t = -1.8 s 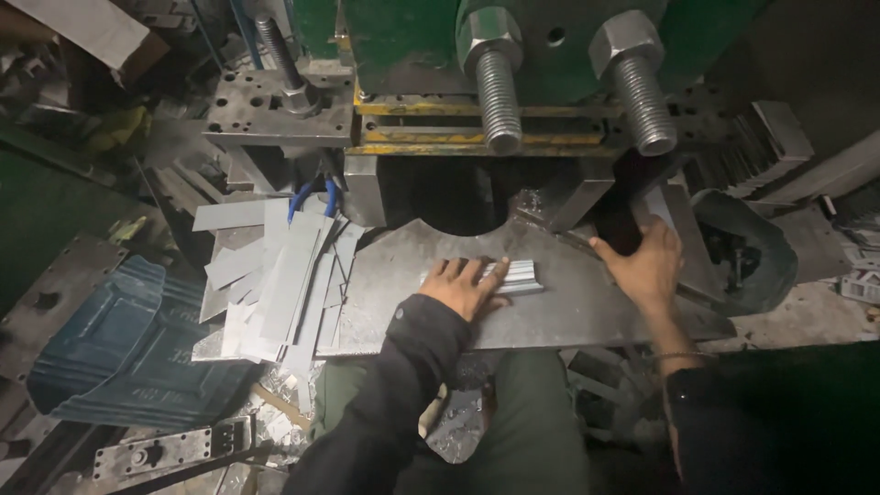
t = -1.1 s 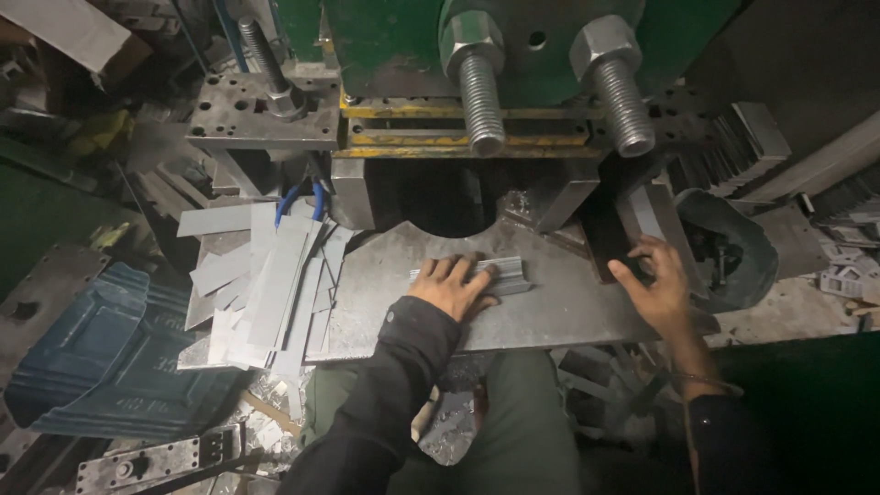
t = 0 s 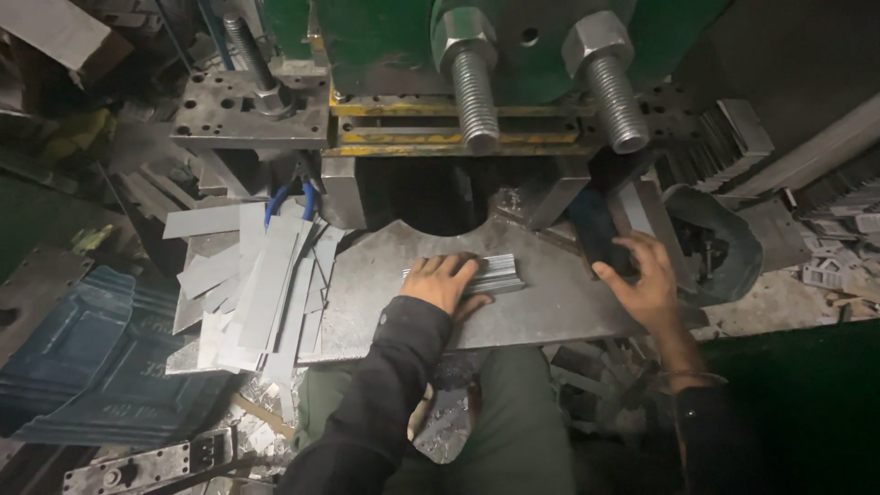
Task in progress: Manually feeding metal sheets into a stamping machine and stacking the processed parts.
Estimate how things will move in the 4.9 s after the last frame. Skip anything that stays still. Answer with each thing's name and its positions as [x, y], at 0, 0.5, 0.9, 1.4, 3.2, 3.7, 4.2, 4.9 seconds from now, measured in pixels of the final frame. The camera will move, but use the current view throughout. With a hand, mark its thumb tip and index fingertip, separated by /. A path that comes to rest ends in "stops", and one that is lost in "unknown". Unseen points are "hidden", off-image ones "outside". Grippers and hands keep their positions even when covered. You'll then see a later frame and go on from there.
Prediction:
dark smartphone: [597, 231] [596, 231] [597, 228] [601, 230] hidden hidden [704, 248] [588, 218]
right hand: [594, 267]/[619, 238] [599, 258]/[619, 251] [589, 249]/[607, 225] [604, 268]/[615, 258] unknown

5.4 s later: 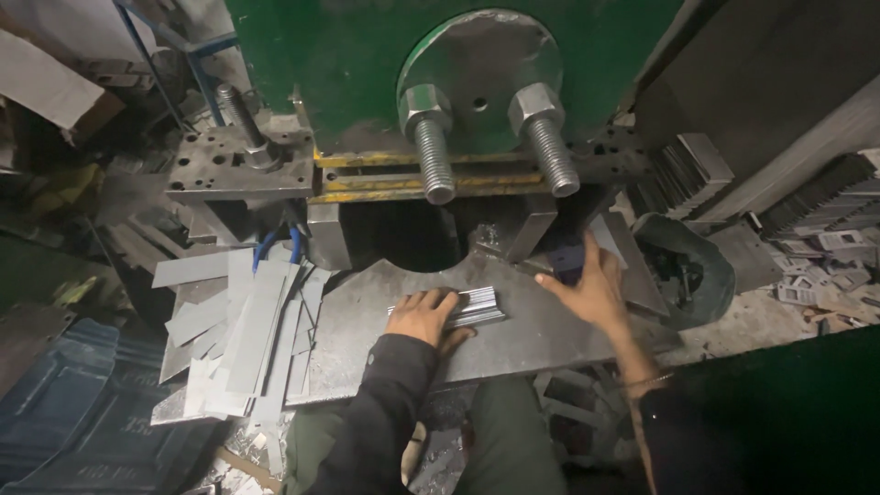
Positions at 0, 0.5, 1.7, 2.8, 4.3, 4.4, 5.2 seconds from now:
dark smartphone: [567, 261] [576, 281] stops
stack of metal strips: [465, 308] [467, 307] [447, 316] [439, 333] [459, 327] [460, 328] [436, 324]
flat metal strip: hidden hidden hidden hidden hidden [258, 333] [277, 330]
left hand: [468, 337]/[454, 304] [465, 338]/[455, 300] [403, 350]/[406, 305] [414, 368]/[430, 330] [437, 309]/[430, 304] [441, 308]/[432, 301] [272, 356]/[254, 338]
right hand: [538, 275]/[582, 230] [483, 327]/[499, 268] [473, 335]/[473, 295] [466, 357]/[464, 311] [464, 354]/[465, 303] stops

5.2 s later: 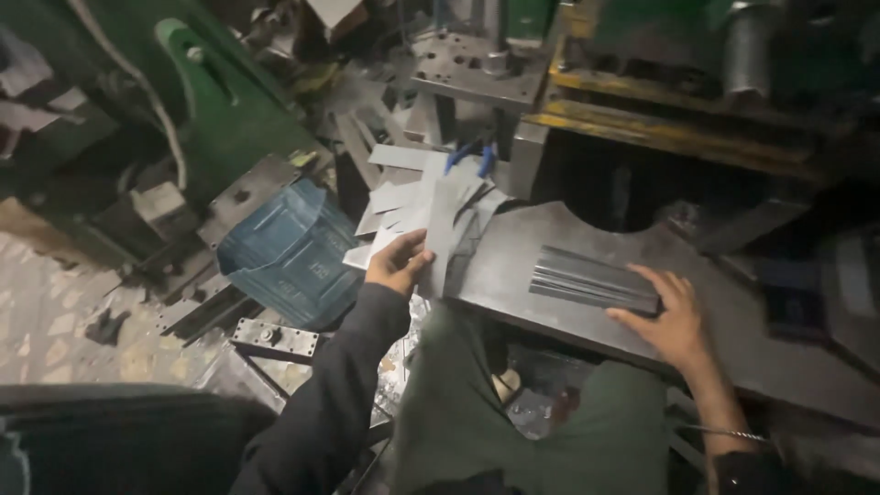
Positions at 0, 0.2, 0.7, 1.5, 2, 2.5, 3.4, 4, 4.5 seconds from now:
stack of metal strips: [591, 281] [591, 282] [584, 288] [586, 290] [577, 288] [496, 290] [486, 219] [480, 215] [490, 221]
left hand: [431, 254]/[420, 233] [415, 238]/[410, 216] [543, 310]/[538, 239] [568, 315]/[583, 269] [552, 319]/[539, 275] [505, 336]/[457, 331] [476, 237]/[468, 233] [459, 230]/[461, 230] [480, 253]/[469, 241]
right hand: [608, 317]/[625, 267] [610, 319]/[625, 268] [604, 321]/[619, 276] [602, 319]/[608, 277] [595, 314]/[602, 269] [543, 264]/[548, 235] [562, 283]/[571, 262] [573, 278]/[579, 261] [576, 278]/[583, 262]

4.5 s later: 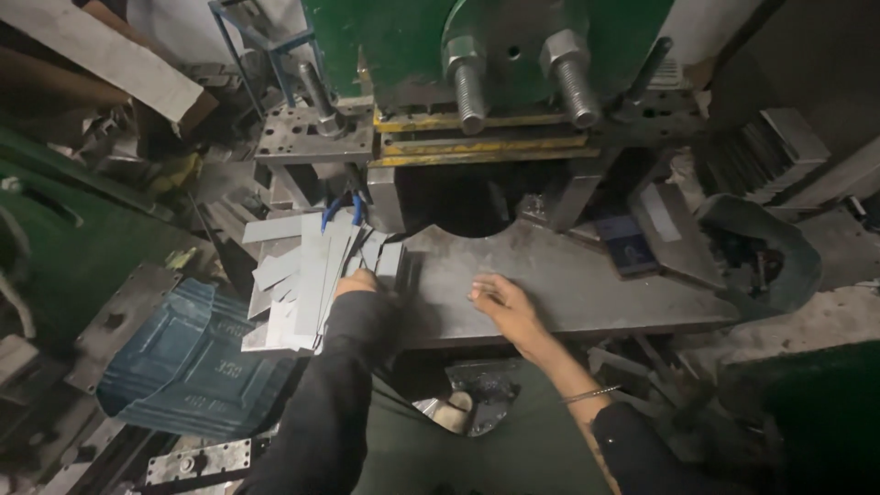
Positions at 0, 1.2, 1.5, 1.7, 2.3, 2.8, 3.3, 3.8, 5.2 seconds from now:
stack of metal strips: [386, 265] [425, 255] [405, 264] [401, 278] [408, 284] stops
flat metal strip: hidden [454, 278] [458, 262] [484, 174] [477, 146] [475, 147] [476, 146] [475, 154] [481, 292]
left hand: [386, 297]/[373, 289] [456, 275]/[436, 274] [435, 277]/[420, 276] [418, 269]/[412, 270] [407, 284]/[408, 269] [404, 288]/[404, 267] [404, 290]/[401, 265] [403, 290]/[401, 271] [428, 282]/[416, 278]
right hand: [471, 294]/[474, 278] [489, 279]/[482, 284] [467, 256]/[472, 259] [488, 185]/[493, 186] [493, 148]/[502, 157] [494, 150]/[497, 185] [494, 158]/[495, 188] [498, 167]/[498, 166] [489, 151]/[499, 157]

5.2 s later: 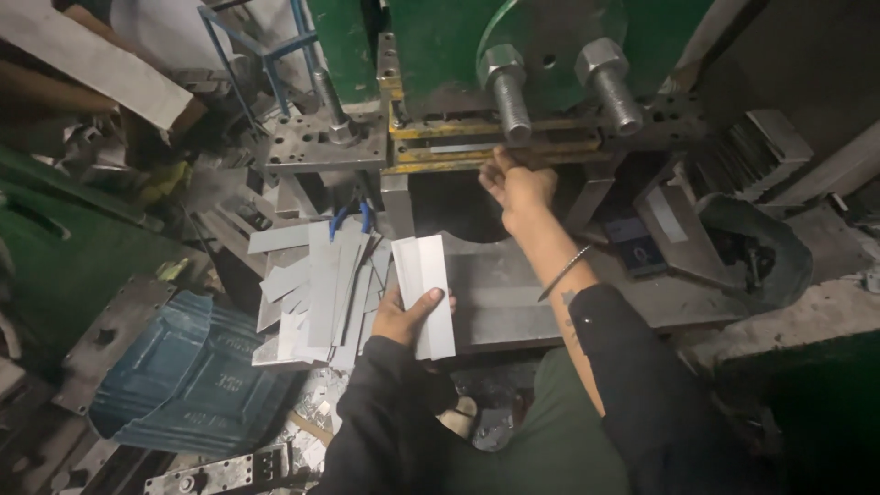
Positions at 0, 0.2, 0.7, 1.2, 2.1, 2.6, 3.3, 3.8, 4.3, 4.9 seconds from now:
flat metal strip: [474, 147] [483, 142] [485, 144] [492, 185] [510, 299] [510, 299] [510, 299] [510, 299] [510, 299] hidden
flat metal strip: hidden hidden hidden hidden [458, 297] [489, 154] [484, 145] [494, 148] [498, 159] [509, 300]
left hand: [449, 288]/[432, 283] [447, 288]/[430, 283] [418, 286]/[415, 275] [423, 293]/[414, 270] [444, 300]/[428, 282] [431, 292]/[420, 278] [419, 286]/[413, 275] [428, 289]/[415, 274] [431, 292]/[414, 285] [448, 303]/[427, 288]
right hand: [500, 153]/[509, 159] [507, 148]/[516, 156] [511, 147]/[520, 162] [517, 158]/[515, 164] [472, 282]/[475, 291] [501, 160]/[504, 161] [505, 147]/[513, 157] [511, 151]/[518, 157] [516, 172]/[520, 174] [471, 289]/[474, 293]

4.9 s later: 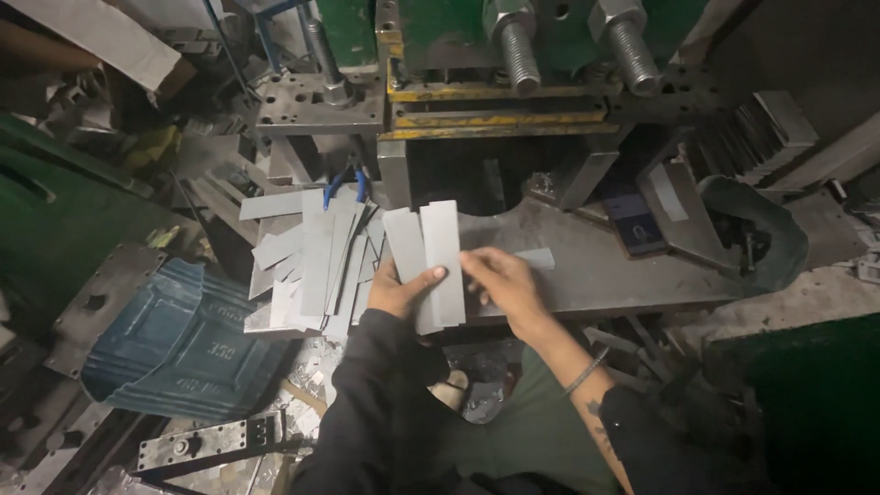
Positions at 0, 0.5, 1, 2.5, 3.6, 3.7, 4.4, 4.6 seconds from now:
stack of metal strips: [413, 264] [415, 271] [411, 268] [408, 267] [408, 272] [410, 273] [403, 274] [398, 282]
flat metal strip: [444, 261] [492, 115] [488, 110] [520, 243] hidden hidden hidden hidden
flat metal strip: hidden [436, 259] [429, 255] [425, 250] [491, 140] [498, 115] [487, 106] [484, 114]
left hand: [447, 269]/[425, 254] [444, 260]/[422, 254] [436, 257]/[416, 252] [429, 251]/[410, 248] [420, 251]/[411, 245] [419, 252]/[412, 245] [406, 246]/[405, 247] [392, 250]/[399, 244]
right hand: [470, 255]/[473, 260] [504, 124]/[510, 125] [509, 111]/[511, 116] [511, 236]/[514, 242] [503, 153]/[508, 154] [517, 132]/[521, 130] [514, 110]/[521, 120] [513, 111]/[521, 128]

